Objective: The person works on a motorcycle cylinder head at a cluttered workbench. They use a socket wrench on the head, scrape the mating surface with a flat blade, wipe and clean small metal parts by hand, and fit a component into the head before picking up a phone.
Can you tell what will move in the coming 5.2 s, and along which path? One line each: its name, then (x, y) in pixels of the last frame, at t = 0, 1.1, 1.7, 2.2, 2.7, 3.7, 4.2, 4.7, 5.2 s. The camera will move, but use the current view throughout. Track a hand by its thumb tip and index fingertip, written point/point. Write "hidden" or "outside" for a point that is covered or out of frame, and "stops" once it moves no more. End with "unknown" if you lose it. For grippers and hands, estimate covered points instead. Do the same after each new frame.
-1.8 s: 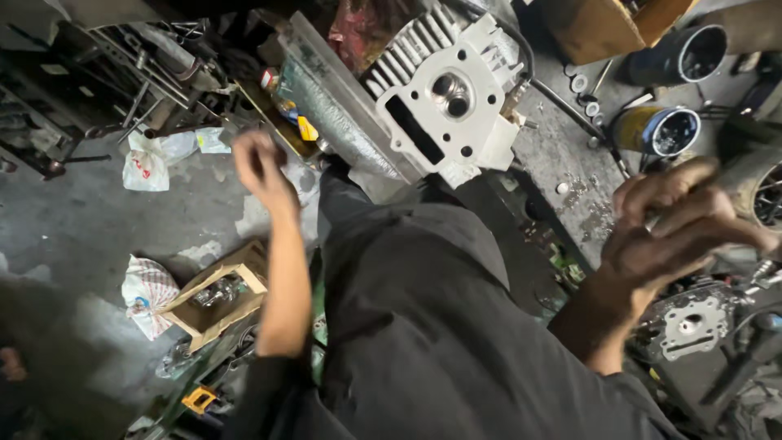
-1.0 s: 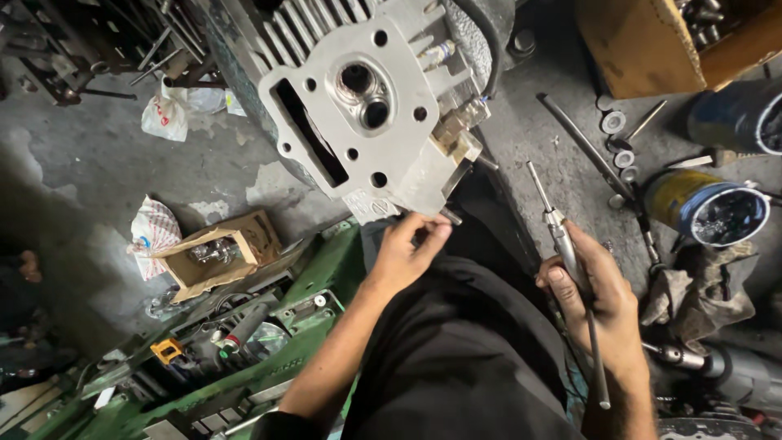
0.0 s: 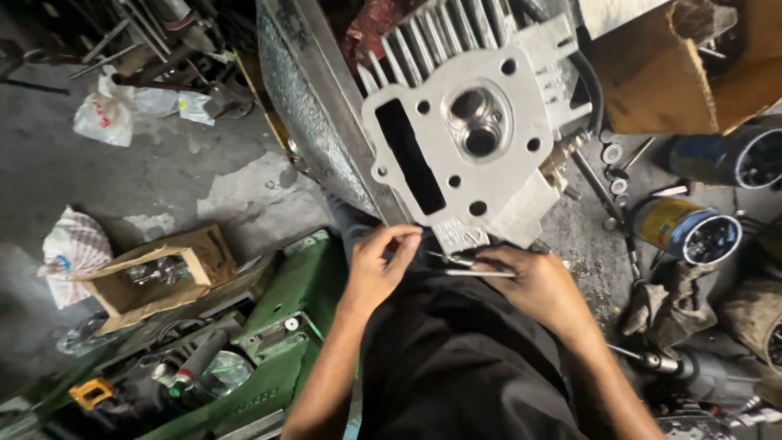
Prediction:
silver finned cylinder head with black cable: (473, 125) (473, 125) (473, 125) (473, 125) (473, 125) (470, 118) (469, 115) (467, 107) (591, 189)
steel T-handle wrench tool: (479, 264) hidden (461, 268) (581, 209) (597, 181) stops
steel vise handle rod: hidden hidden hidden hidden hidden (217, 15) (242, 61) (339, 155) (337, 210)
left hand: (414, 237)/(413, 231) (343, 276)/(352, 253) (467, 275)/(466, 249) (345, 169)/(312, 128) (347, 142)/(342, 126) (246, 17)/outside (225, 78)/(203, 24) (387, 150)/(374, 172) (272, 173)/(281, 138)
right hand: (479, 274)/(481, 257) (416, 282)/(412, 269) (473, 280)/(456, 264) (563, 256)/(544, 220) (498, 226)/(525, 173) (469, 180)/(453, 147) (473, 176)/(448, 135) (477, 169)/(460, 131) (687, 106)/outside

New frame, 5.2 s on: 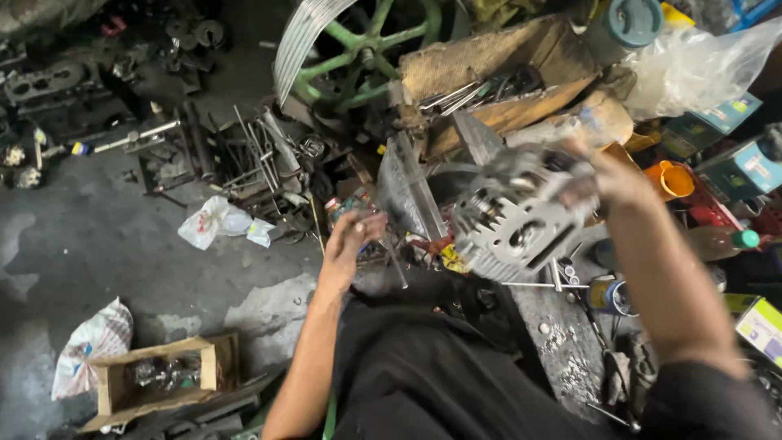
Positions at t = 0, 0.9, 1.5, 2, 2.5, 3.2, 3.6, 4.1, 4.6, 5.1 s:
silver finned cylinder head with black cable: (523, 220) (469, 207) (470, 204) (463, 190) (465, 196) stops
steel T-handle wrench tool: (555, 274) (555, 274) (555, 274) (555, 274) (555, 274) (555, 274) (555, 274) (552, 265) (566, 266) (586, 263)
steel vise handle rod: (393, 257) (395, 260) (396, 261) (399, 260) (387, 250) (374, 259) (384, 267) (388, 276) (387, 266) hidden
left hand: (364, 227)/(371, 213) (452, 247)/(424, 234) (390, 256)/(402, 268) (369, 230)/(397, 243) (385, 235)/(404, 262) (376, 275)/(392, 274) (415, 335)/(426, 325) (429, 305)/(429, 304) (411, 268)/(409, 264) (409, 247)/(405, 243)
right hand: (563, 199)/(529, 154) (479, 163)/(481, 134) (490, 238)/(476, 217) (486, 221)/(481, 200) (477, 235)/(470, 225) (478, 234)/(471, 221) (469, 238)/(460, 223) (540, 281)/(561, 272) (564, 284)/(576, 279) (578, 298)/(595, 265)

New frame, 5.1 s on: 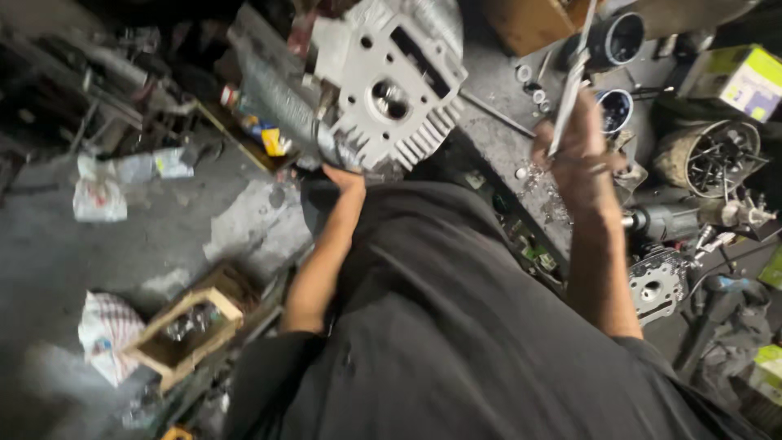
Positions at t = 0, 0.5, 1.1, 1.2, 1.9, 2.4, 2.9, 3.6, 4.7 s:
steel T-handle wrench tool: (568, 104) (481, 162) (436, 135) (428, 126) (427, 134) (420, 128) (398, 104) (429, 132) (421, 129)
left hand: (341, 129)/(333, 123) (326, 168)/(322, 167) (238, 32)/(245, 13) (267, 24)/(273, 13) (286, 27)/(284, 28) (445, 223)/(414, 230) (404, 256)/(384, 176) (451, 211)/(410, 216) (350, 279)/(333, 218)
right hand: (566, 162)/(575, 91) (497, 176)/(496, 146) (482, 181)/(477, 155) (478, 175)/(487, 148) (428, 171)/(426, 137) (493, 159)/(450, 94) (407, 189)/(439, 160) (535, 142)/(514, 78) (452, 190)/(470, 151)

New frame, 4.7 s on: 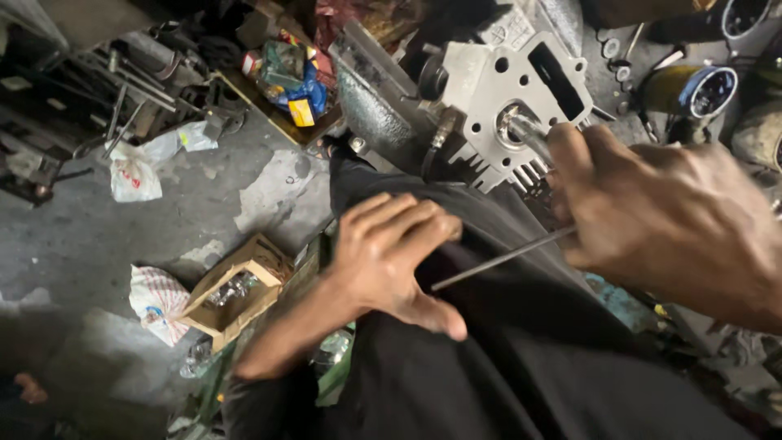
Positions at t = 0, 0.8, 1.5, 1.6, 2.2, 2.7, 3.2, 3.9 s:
steel T-handle wrench tool: (538, 143) (577, 159) (522, 122) (517, 123) (524, 124) (555, 132) (589, 142) (534, 124)
left hand: (481, 316)/(447, 244) outside/(697, 25) (550, 287)/(538, 261) (571, 270)/(550, 249) (515, 286)/(487, 279) (654, 175)/(656, 91) unknown
right hand: (566, 206)/(584, 161) (705, 167)/(665, 135) (570, 171)/(537, 108) (569, 221)/(546, 118) (586, 157)/(543, 95) (583, 217)/(560, 116) (752, 115)/(695, 40) (578, 195)/(567, 130)

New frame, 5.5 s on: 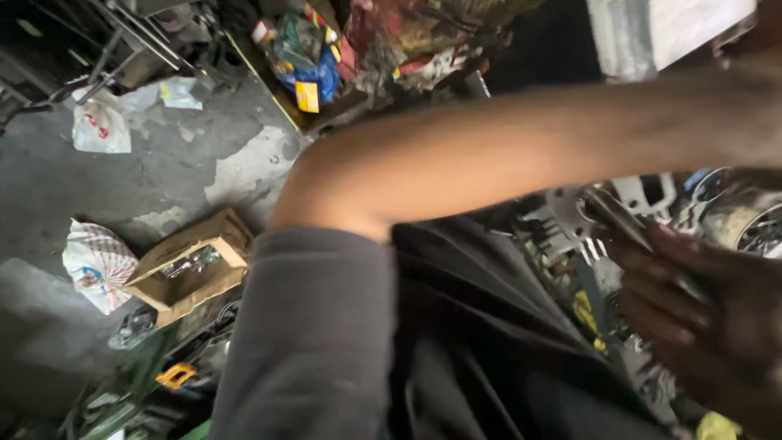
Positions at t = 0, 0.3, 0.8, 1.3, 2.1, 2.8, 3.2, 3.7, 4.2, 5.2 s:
steel T-handle wrench tool: (641, 238) (662, 247) (715, 327) (656, 249) (614, 195) (591, 261) (617, 280) (604, 209) (592, 196) (636, 226)
left hand: outside outside (480, 114)/(498, 102) (447, 83)/(462, 62) (407, 108)/(397, 87) (420, 66)/(431, 58) (435, 63)/(442, 55) (438, 53)/(443, 57) (459, 74)/(461, 72) (624, 294)/(598, 273)
right hand: (636, 245)/(617, 235) (772, 368)/(669, 238) outside (656, 210)/(655, 196) (563, 196)/(582, 194) (594, 283)/(603, 261) (605, 285)/(599, 255) (640, 282)/(631, 241) (593, 267)/(613, 229) (690, 284)/(675, 236)

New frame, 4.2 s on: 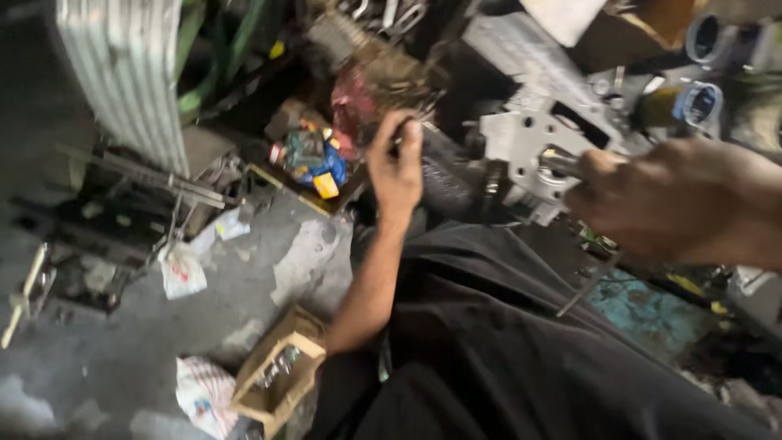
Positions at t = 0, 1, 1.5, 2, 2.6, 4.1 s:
steel T-handle wrench tool: (568, 165) (588, 173) (561, 169) (595, 176) (557, 163) (722, 211)
left hand: (414, 123)/(416, 120) (619, 232)/(590, 224) (607, 296)/(554, 262) outside/(764, 11) (561, 287)/(528, 265) (589, 295)/(595, 256)
right hand: (600, 223)/(603, 183) (664, 200)/(615, 168) (617, 208)/(621, 163) (654, 184)/(591, 174) (610, 201)/(574, 153) (724, 250)/(740, 226)

